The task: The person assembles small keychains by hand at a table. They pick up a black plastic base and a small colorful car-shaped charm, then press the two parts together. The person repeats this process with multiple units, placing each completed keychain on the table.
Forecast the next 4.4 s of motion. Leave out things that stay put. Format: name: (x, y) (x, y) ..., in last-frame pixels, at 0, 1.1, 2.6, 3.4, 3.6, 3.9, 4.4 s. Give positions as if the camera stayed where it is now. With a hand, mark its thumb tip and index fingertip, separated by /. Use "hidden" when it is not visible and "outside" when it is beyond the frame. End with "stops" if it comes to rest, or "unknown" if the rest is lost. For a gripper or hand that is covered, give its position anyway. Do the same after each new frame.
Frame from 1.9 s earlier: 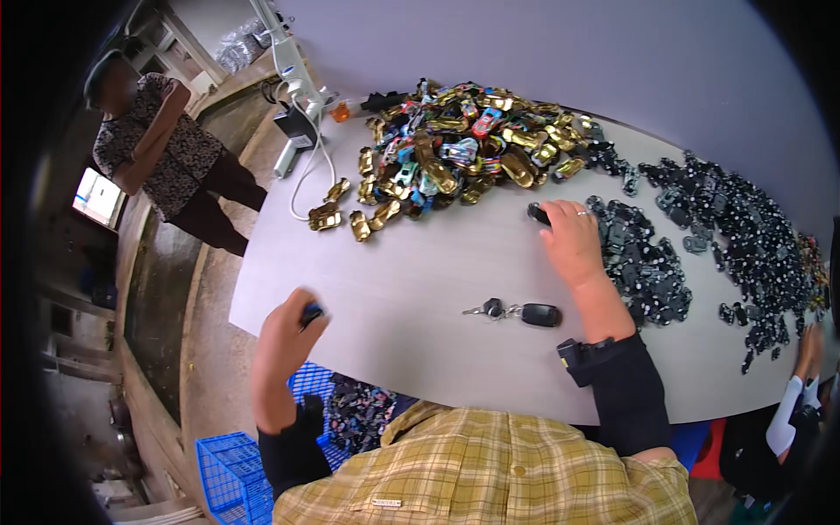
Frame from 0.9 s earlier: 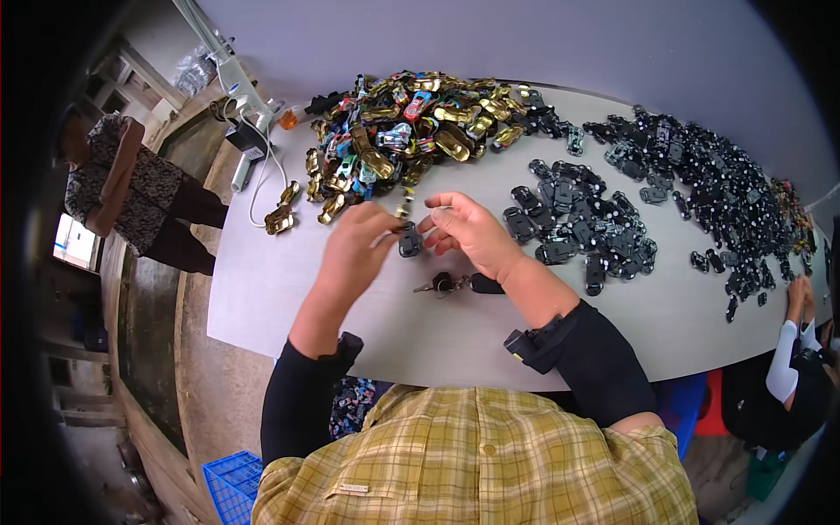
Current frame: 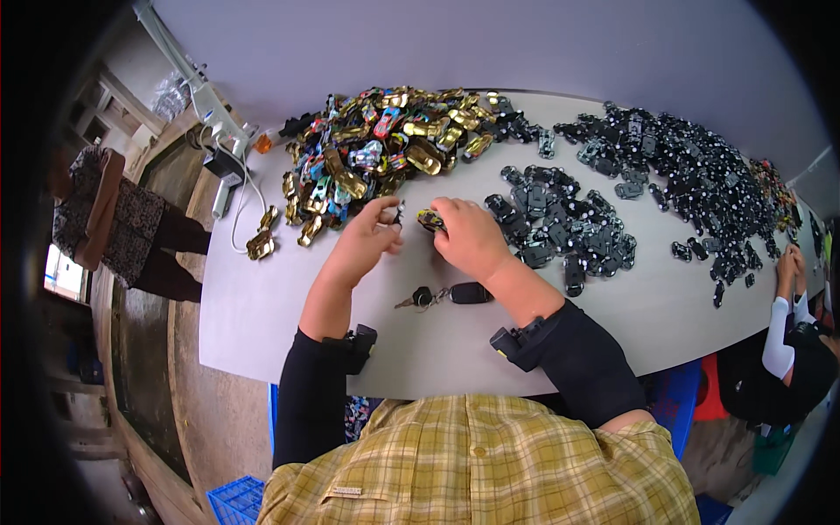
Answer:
black plastic car base: (396, 215) (421, 212) (412, 220) (412, 216) (412, 217) (414, 215) (426, 226)
yellow and black car shell: (430, 220) (427, 197) (421, 222) hidden hidden hidden (431, 216)
left hand: (398, 228)/(396, 201) (413, 204)/(421, 183) (415, 208)/(417, 210) (421, 205)/(410, 207) (424, 207)/(411, 207) (428, 208)/(413, 207) (440, 229)/(438, 218)

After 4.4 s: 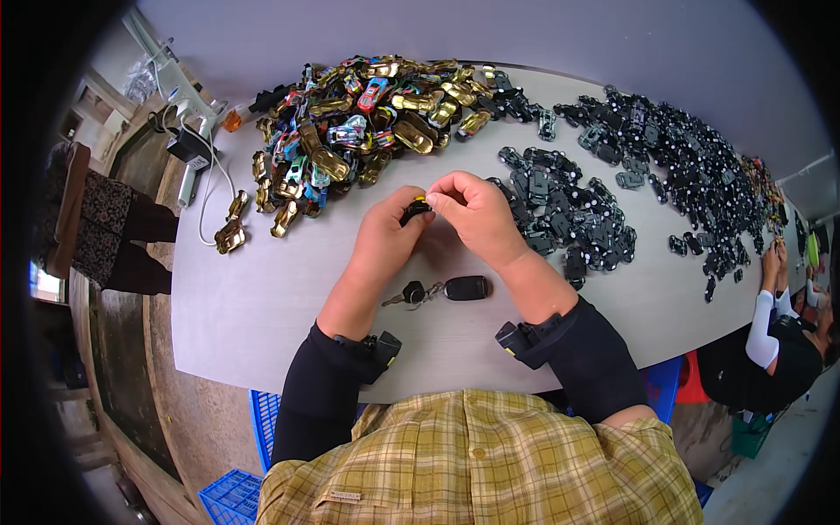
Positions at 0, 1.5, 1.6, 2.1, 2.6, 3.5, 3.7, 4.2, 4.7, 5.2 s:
black plastic car base: hidden hidden hidden (444, 182) (424, 187) (389, 197) (400, 201) (399, 192) (418, 257) (418, 257)
red and white car shell: (285, 218) (285, 218) (285, 218) (293, 211) (452, 167) (436, 182) (438, 178) (420, 198) (421, 208) (446, 179)
left hand: (430, 215)/(428, 203) (262, 309)/(254, 288) (276, 265)/(268, 244) (294, 231)/(286, 230) (440, 195)/(439, 180) (399, 213)/(393, 189) (410, 212)/(406, 191) (396, 196)/(391, 176) (403, 193)/(406, 172) (442, 271)/(446, 240)
right hand: (432, 198)/(430, 195) (430, 209)/(432, 209) (421, 225)/(426, 223) (455, 187)/(451, 177) (442, 177)/(444, 169) (433, 198)/(439, 172) (437, 196)/(442, 167) (424, 216)/(424, 188) (417, 221)/(421, 195) (439, 188)/(445, 174)

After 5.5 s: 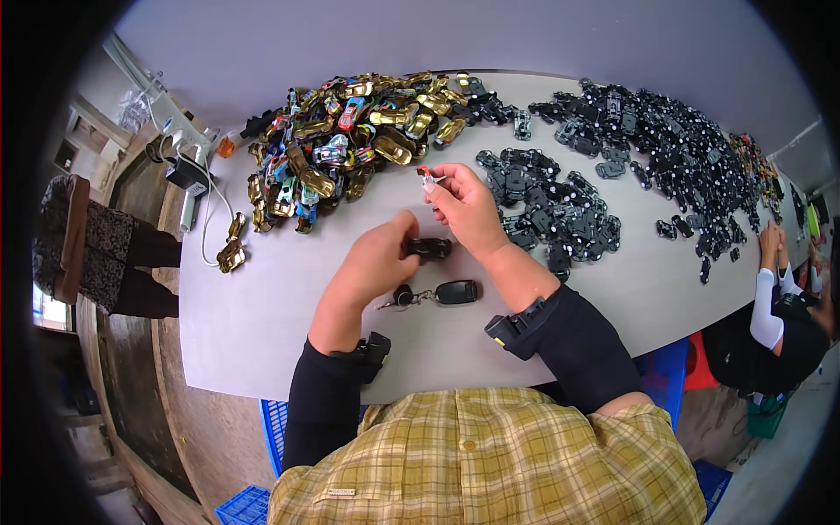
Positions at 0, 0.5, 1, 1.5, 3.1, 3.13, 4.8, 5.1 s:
black plastic car base: (428, 248) (400, 210) (395, 214) (396, 219) hidden hidden (396, 215) (402, 223)
red and white car shell: (429, 181) (411, 205) (405, 206) (399, 208) (401, 214) (400, 214) hidden (409, 214)
left hand: (411, 257)/(412, 235) (397, 216)/(395, 196) (393, 211)/(384, 198) (397, 213)/(386, 201) (388, 198)/(403, 204) (389, 198)/(403, 204) (413, 218)/(408, 211) (420, 227)/(416, 217)
right hand: (426, 190)/(427, 179) (413, 211)/(406, 197) (409, 218)/(406, 196) (407, 223)/(403, 200) (400, 218)/(402, 205) (400, 218)/(402, 204) (418, 203)/(418, 202) (415, 210)/(415, 211)

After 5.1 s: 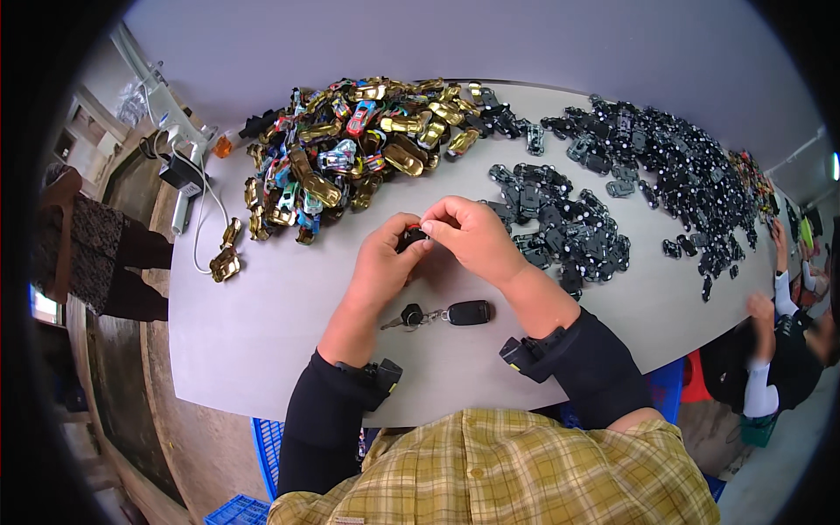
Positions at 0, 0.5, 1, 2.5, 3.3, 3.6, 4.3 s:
black plastic car base: (412, 238) (409, 240) (323, 308) hidden hidden hidden hidden
black plastic car base: hidden hidden hidden (431, 240) (400, 240) (402, 218) (372, 222)
red and white car shell with gold inside: hidden hidden hidden (430, 190) (421, 213) stops
left hand: (429, 242)/(424, 232) (426, 238)/(422, 229) (330, 303)/(332, 305) (422, 201)/(420, 191) (390, 224)/(394, 222) (403, 230)/(398, 212) (381, 225)/(377, 208)
right hand: (426, 225)/(424, 225) (424, 224)/(428, 220) (433, 209)/(430, 208) (420, 209)/(428, 180) (420, 236)/(421, 193) (416, 236)/(414, 199) (422, 229)/(424, 190)

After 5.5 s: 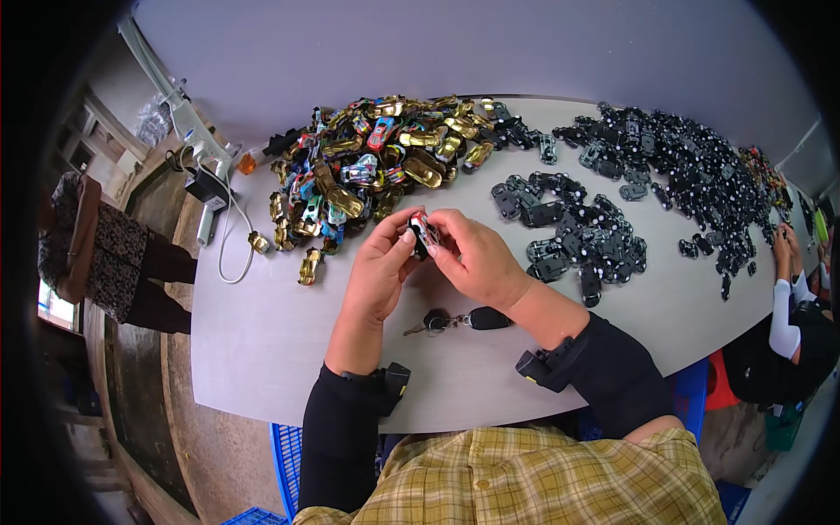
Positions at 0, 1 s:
left hand: (411, 232)/(418, 210) (411, 226)/(418, 228)
right hand: (437, 248)/(434, 220) (423, 259)/(421, 232)

